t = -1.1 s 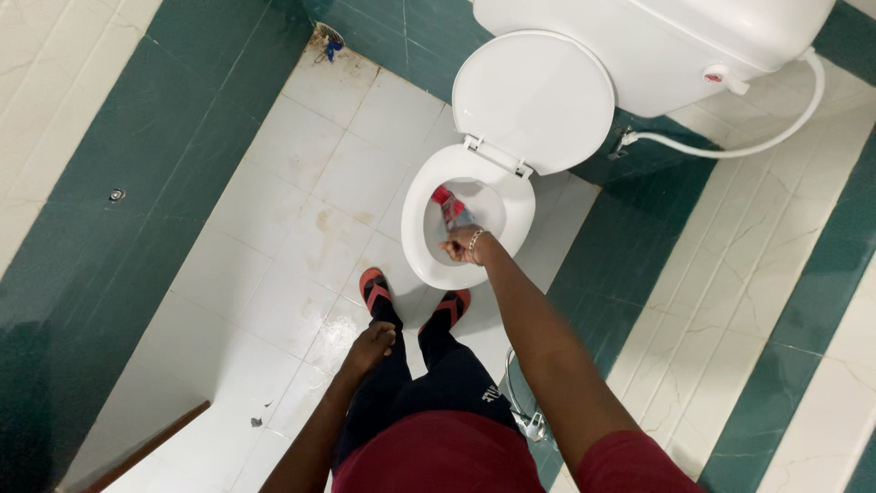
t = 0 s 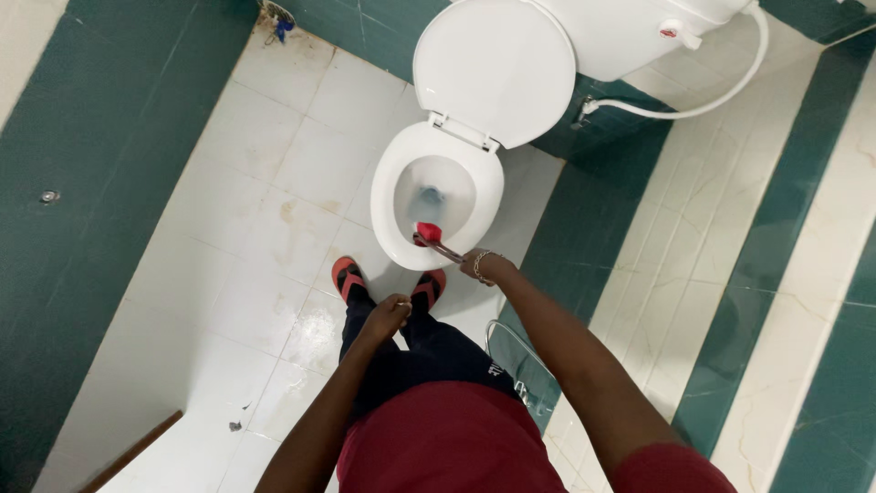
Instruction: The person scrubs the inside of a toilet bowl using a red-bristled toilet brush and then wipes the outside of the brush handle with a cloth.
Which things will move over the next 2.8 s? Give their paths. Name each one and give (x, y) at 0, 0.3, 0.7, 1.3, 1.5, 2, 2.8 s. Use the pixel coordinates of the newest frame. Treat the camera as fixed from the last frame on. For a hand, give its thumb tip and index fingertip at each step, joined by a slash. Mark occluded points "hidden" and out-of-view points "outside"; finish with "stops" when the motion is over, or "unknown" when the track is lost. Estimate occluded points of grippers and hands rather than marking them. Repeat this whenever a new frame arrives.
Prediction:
red-bristled toilet brush: (439, 245) (465, 201) (459, 222) (470, 220) (473, 207) (476, 203) (475, 213)
left hand: (408, 306)/(410, 302) (434, 301)/(434, 298) (414, 307)/(413, 306) (422, 309)/(421, 305) (416, 307)/(416, 304) stops
right hand: (462, 269)/(463, 271) (493, 247)/(490, 231) (482, 248)/(482, 238) (496, 257)/(496, 251) (497, 261)/(498, 255) (500, 246)/(499, 240) (496, 267)/(497, 254)

